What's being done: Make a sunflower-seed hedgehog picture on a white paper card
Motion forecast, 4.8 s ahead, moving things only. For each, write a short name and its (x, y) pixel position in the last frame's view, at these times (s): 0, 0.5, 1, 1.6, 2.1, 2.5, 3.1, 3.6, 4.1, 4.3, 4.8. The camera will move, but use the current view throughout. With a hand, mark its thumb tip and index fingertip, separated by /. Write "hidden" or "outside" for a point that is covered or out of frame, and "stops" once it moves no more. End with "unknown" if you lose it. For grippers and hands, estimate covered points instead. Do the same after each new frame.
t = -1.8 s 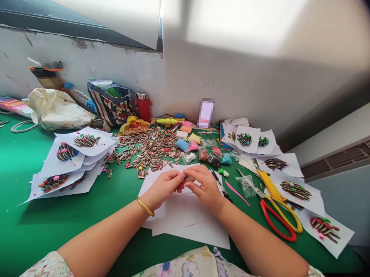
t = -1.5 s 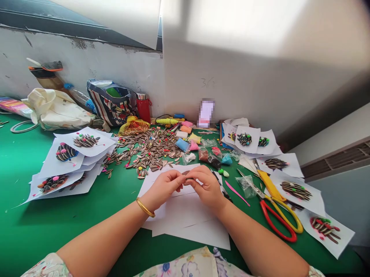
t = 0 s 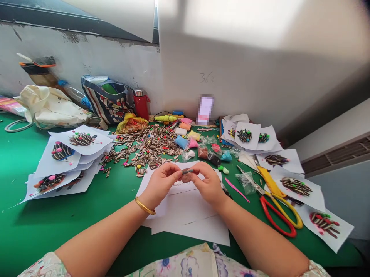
dark gray clay strip: (186, 171) (187, 175) (185, 176) (186, 180) (186, 178) (186, 176) (186, 174) (184, 177) (186, 174) (189, 176) (186, 175)
left hand: (184, 172)/(180, 174) (189, 178)/(189, 174) (187, 173)/(185, 173) (187, 173)/(183, 182) (187, 174)/(185, 185) (186, 174)/(185, 178) (185, 172)/(184, 179) (185, 171)/(185, 180) (185, 172)/(183, 180) (189, 178)/(188, 185) (185, 172)/(186, 183)
right hand: (189, 173)/(187, 175) (187, 177)/(187, 174) (186, 177)/(184, 175) (183, 182)/(181, 176) (186, 179)/(181, 176) (187, 177)/(184, 174) (188, 175)/(185, 172) (185, 179)/(182, 174) (187, 177)/(184, 170) (183, 180)/(180, 174) (187, 177)/(182, 175)

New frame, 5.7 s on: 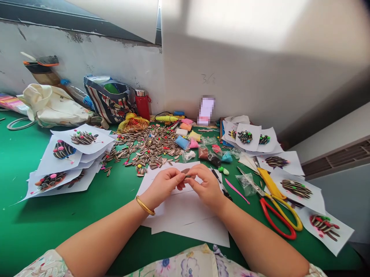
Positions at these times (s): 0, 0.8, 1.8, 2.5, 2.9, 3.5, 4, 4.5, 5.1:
dark gray clay strip: (187, 176) hidden (186, 177) (186, 177) (184, 175) (186, 176) (195, 163) (194, 166) (192, 165)
white card with brown clay hedgehog: hidden hidden hidden hidden hidden hidden (187, 179) (186, 182) (181, 185)
left hand: (187, 174)/(183, 183) (188, 175)/(185, 186) (187, 173)/(185, 183) (188, 174)/(185, 183) (186, 171)/(185, 184) (187, 173)/(184, 186) (178, 167)/(181, 167) (174, 172)/(181, 168) (176, 170)/(180, 171)
right hand: (187, 178)/(187, 179) (184, 182)/(180, 178) (189, 177)/(183, 175) (187, 179)/(183, 175) (187, 178)/(185, 176) (187, 178)/(184, 177) (197, 166)/(195, 163) (198, 167)/(195, 164) (196, 167)/(193, 165)

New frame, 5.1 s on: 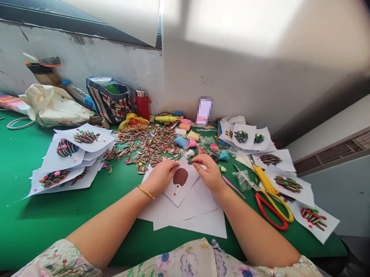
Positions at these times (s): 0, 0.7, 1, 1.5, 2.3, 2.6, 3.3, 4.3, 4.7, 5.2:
dark gray clay strip: (191, 162) (188, 168) (187, 166) (187, 173) (188, 173) (187, 170) stops
left hand: (176, 168)/(180, 168) (179, 172)/(183, 169) (175, 173)/(185, 168) (175, 172)/(184, 167) (178, 169)/(183, 170) (173, 164)/(180, 163) (178, 170)/(183, 171) (181, 174)/(188, 169) stops
right hand: (195, 164)/(192, 162) (192, 168)/(188, 169) (192, 167)/(189, 167) (191, 173)/(189, 172) (193, 174)/(190, 170) (197, 169)/(192, 168) (191, 169)/(189, 167) (198, 174)/(191, 167) stops

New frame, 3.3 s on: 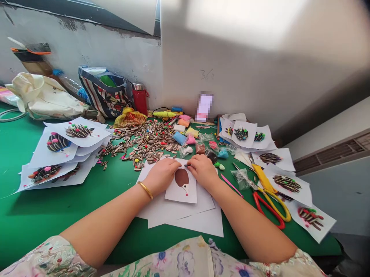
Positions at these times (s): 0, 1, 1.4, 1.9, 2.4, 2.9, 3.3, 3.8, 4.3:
pink plastic clay knife: (232, 185) (232, 185) (232, 185) (232, 185) (232, 185) (232, 185) (229, 182) (226, 178) hidden
left hand: (175, 168)/(180, 168) (179, 171)/(186, 166) stops
right hand: (189, 166)/(187, 164) (196, 172)/(188, 164) (196, 172)/(187, 163) (196, 172)/(187, 166) (200, 171)/(189, 162) (198, 172)/(189, 164) (206, 165)/(198, 160) (231, 180)/(229, 180) (208, 165)/(207, 166)

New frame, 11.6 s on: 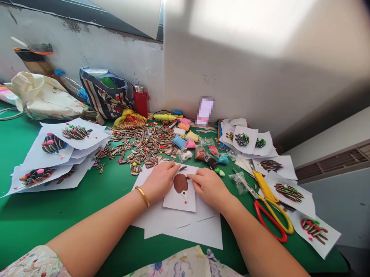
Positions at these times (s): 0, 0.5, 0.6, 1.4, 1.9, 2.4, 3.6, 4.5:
right hand: (192, 181)/(186, 178) (194, 181)/(189, 184) (193, 180)/(189, 183) (194, 181)/(186, 179) (196, 181)/(187, 178) (196, 181)/(187, 178) (193, 176)/(184, 168) (196, 176)/(186, 167)

